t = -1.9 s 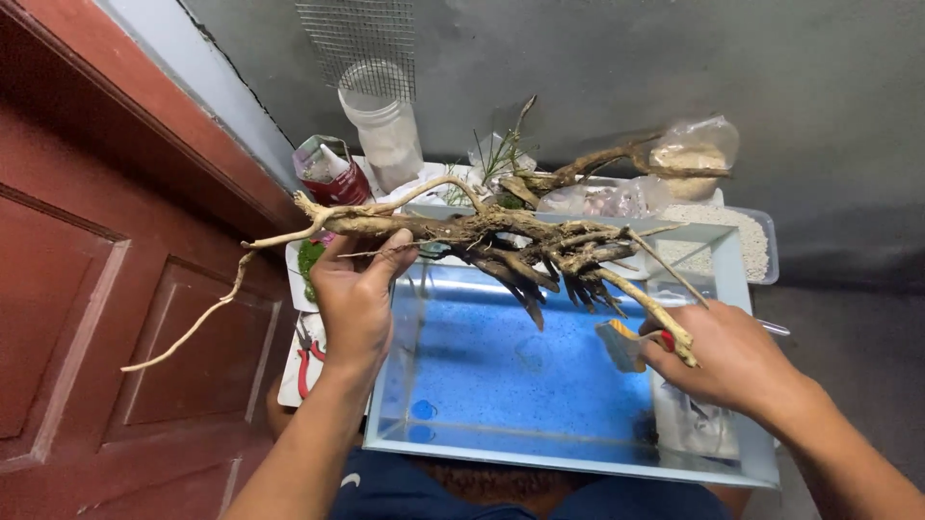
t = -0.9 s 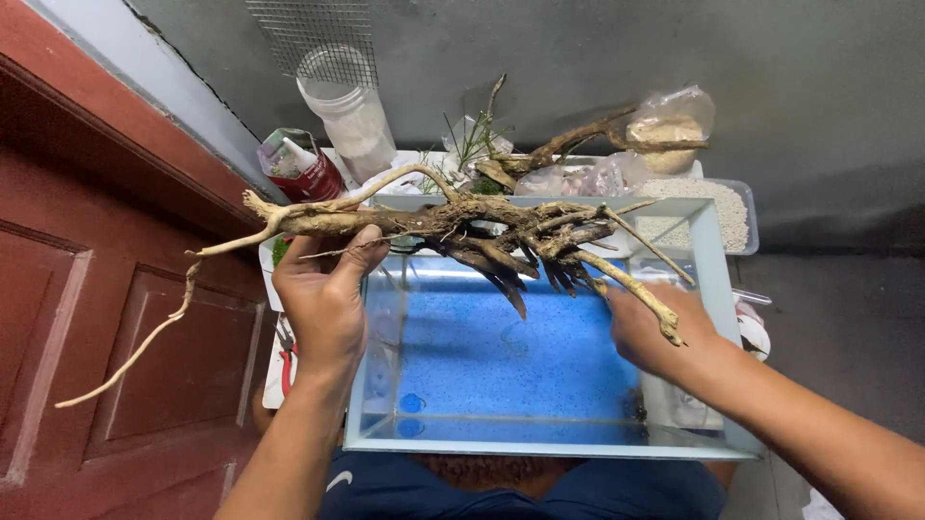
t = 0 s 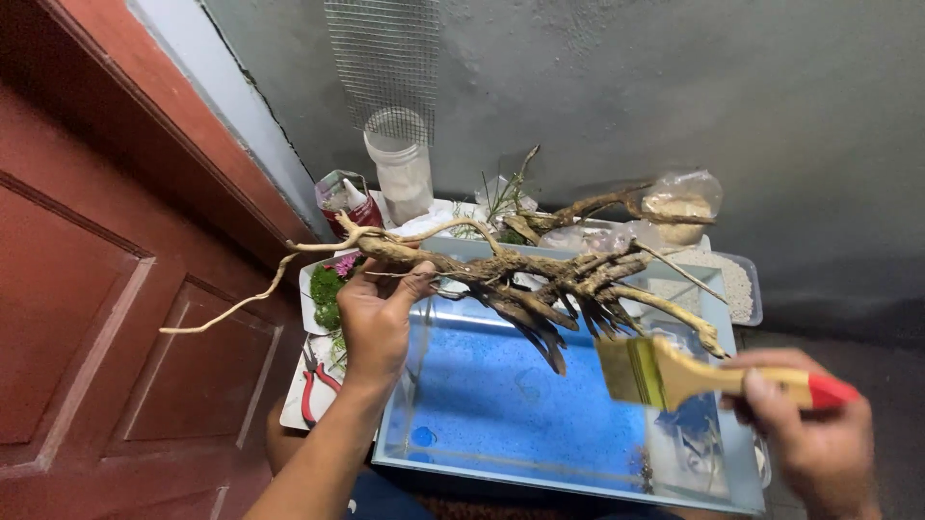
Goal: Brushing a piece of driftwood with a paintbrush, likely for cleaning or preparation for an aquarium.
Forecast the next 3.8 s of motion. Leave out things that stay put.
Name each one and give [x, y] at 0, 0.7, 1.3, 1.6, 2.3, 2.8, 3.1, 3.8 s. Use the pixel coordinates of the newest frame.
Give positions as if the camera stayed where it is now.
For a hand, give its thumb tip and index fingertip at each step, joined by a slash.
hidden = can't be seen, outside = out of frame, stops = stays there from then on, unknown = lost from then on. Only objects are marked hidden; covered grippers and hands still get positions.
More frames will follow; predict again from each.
branching driftwood with pale twigs: [509, 269] [509, 306] [514, 308] [512, 308] [514, 307] [513, 314] stops
wooden paintbrush with red tip: [701, 378] [614, 421] [605, 421] [564, 386] [558, 381] [607, 381] [634, 403] [585, 363]
left hand: [430, 268]/[422, 256] [470, 293]/[464, 275] [477, 293]/[444, 263] [488, 303]/[477, 281] [493, 307]/[480, 278] [491, 308]/[475, 292] [492, 307]/[477, 296] [494, 316]/[489, 286]
right hand: [748, 375]/[729, 369] [629, 473]/[634, 444] [628, 485]/[629, 453] [580, 427]/[578, 409] [569, 418]/[573, 403] [620, 421]/[621, 393] [647, 428]/[638, 411] [604, 406]/[601, 374]

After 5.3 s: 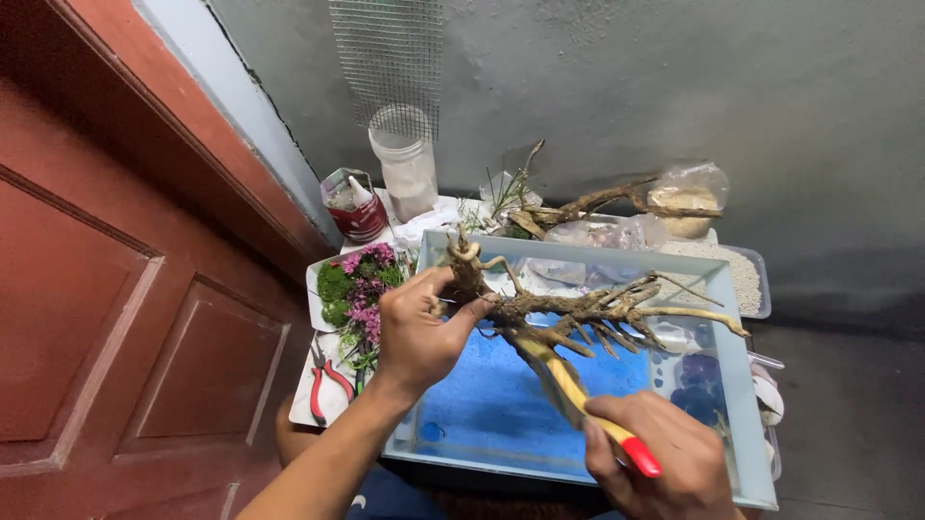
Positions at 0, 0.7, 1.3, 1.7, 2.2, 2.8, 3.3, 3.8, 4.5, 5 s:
branching driftwood with pale twigs: [520, 306] [523, 311] [521, 305] [520, 296] [544, 292] [535, 292] [532, 293] [527, 295] [543, 290] [558, 307]
wooden paintbrush with red tip: [578, 402] [638, 379] [697, 356] [808, 351] [761, 319] [668, 339] [580, 337] [577, 332] [664, 305] [700, 274]
left hand: [491, 297]/[480, 279] [492, 300]/[481, 292] [496, 305]/[486, 282] [497, 303]/[486, 278] [492, 302]/[483, 269] [487, 308]/[492, 280] [465, 314]/[507, 285] [486, 309]/[506, 288] [503, 336]/[508, 312] [510, 346]/[525, 343]
right hand: [588, 429]/[587, 412] [662, 422]/[664, 393] [728, 365]/[721, 354] [906, 354]/[870, 355] [825, 330]/[801, 316] [699, 353]/[680, 336] [601, 375]/[592, 355] [590, 358]/[602, 346] [715, 282]/[684, 295] [763, 250]/[726, 259]

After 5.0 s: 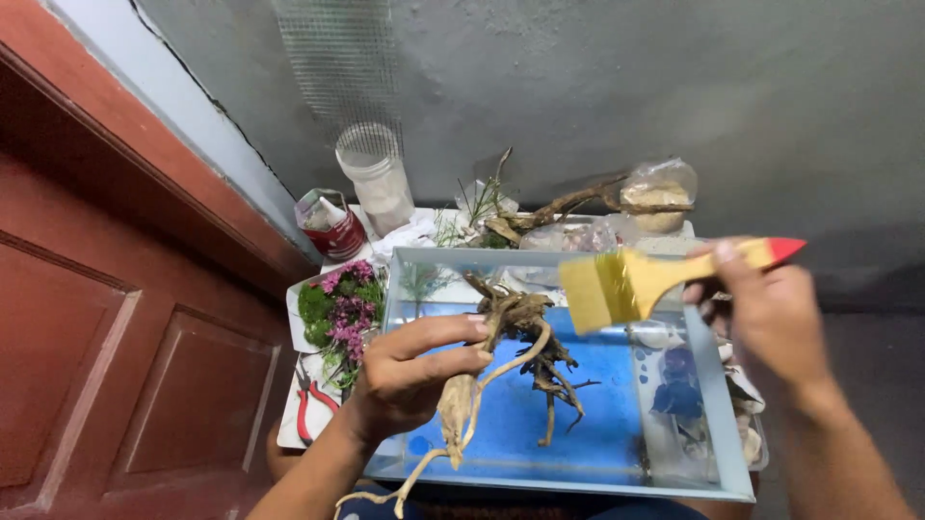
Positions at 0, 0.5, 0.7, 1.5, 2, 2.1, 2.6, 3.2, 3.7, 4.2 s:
branching driftwood with pale twigs: [515, 321] [518, 347] [519, 359] [523, 349] [508, 326] [486, 311] [443, 271] [438, 270] [449, 270] [455, 269]
wooden paintbrush with red tip: [662, 274] [616, 273] [596, 298] [611, 273] [667, 262] [688, 273] [593, 346] [496, 386] [449, 374] [540, 416]
left hand: [469, 364]/[484, 360] [491, 376]/[507, 371] [485, 379]/[507, 370] [487, 385]/[510, 384] [478, 355]/[484, 336] [458, 341]/[452, 309] [373, 289]/[359, 285] [379, 276]/[360, 261] [384, 272]/[364, 258] [391, 272]/[381, 261]
right hand: [718, 247]/[685, 257] [665, 245]/[645, 262] [636, 273]/[636, 288] [652, 221]/[657, 250] [698, 212]/[705, 243] [719, 229]/[730, 257] [609, 348]/[602, 352] [519, 411]/[514, 396] [473, 399]/[463, 385] [564, 432]/[545, 425]

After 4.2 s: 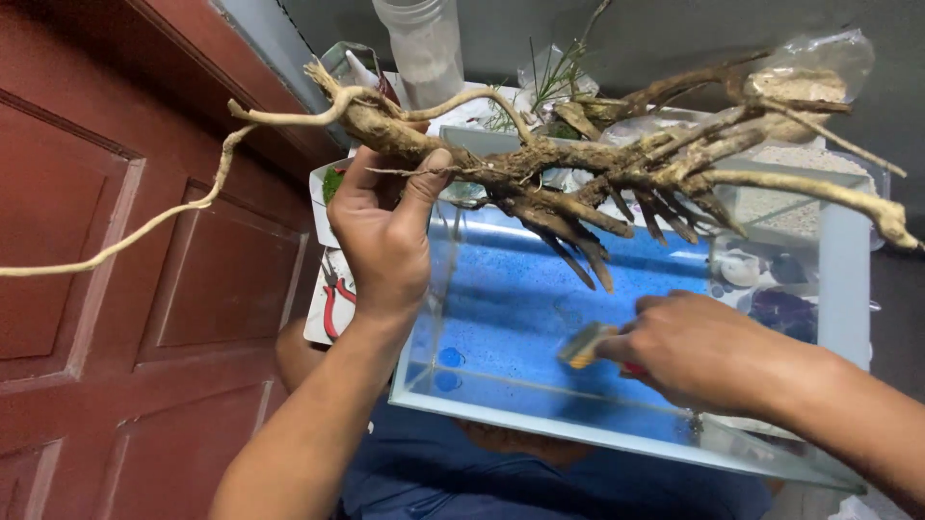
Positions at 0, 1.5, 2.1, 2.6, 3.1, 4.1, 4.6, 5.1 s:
branching driftwood with pale twigs: [535, 162] [537, 162] [532, 167] [536, 175] [540, 185] [542, 195] [529, 200] [520, 200]
wooden paintbrush with red tip: [596, 350] [517, 345] [686, 239] [670, 250] [616, 308] [700, 257] [692, 362] [674, 347]
left hand: [444, 157]/[431, 139] [455, 164]/[441, 153] [456, 172]/[439, 159] [459, 168]/[442, 161] [471, 171]/[450, 160] [464, 168]/[444, 150] [464, 162]/[448, 140] [479, 178]/[468, 154]
right hand: [624, 372]/[600, 359] [552, 364]/[526, 360] [686, 257]/[712, 265] [693, 288]/[702, 282] [660, 339]/[655, 334] [734, 291]/[731, 283] [724, 362]/[739, 375] [724, 360]/[696, 348]

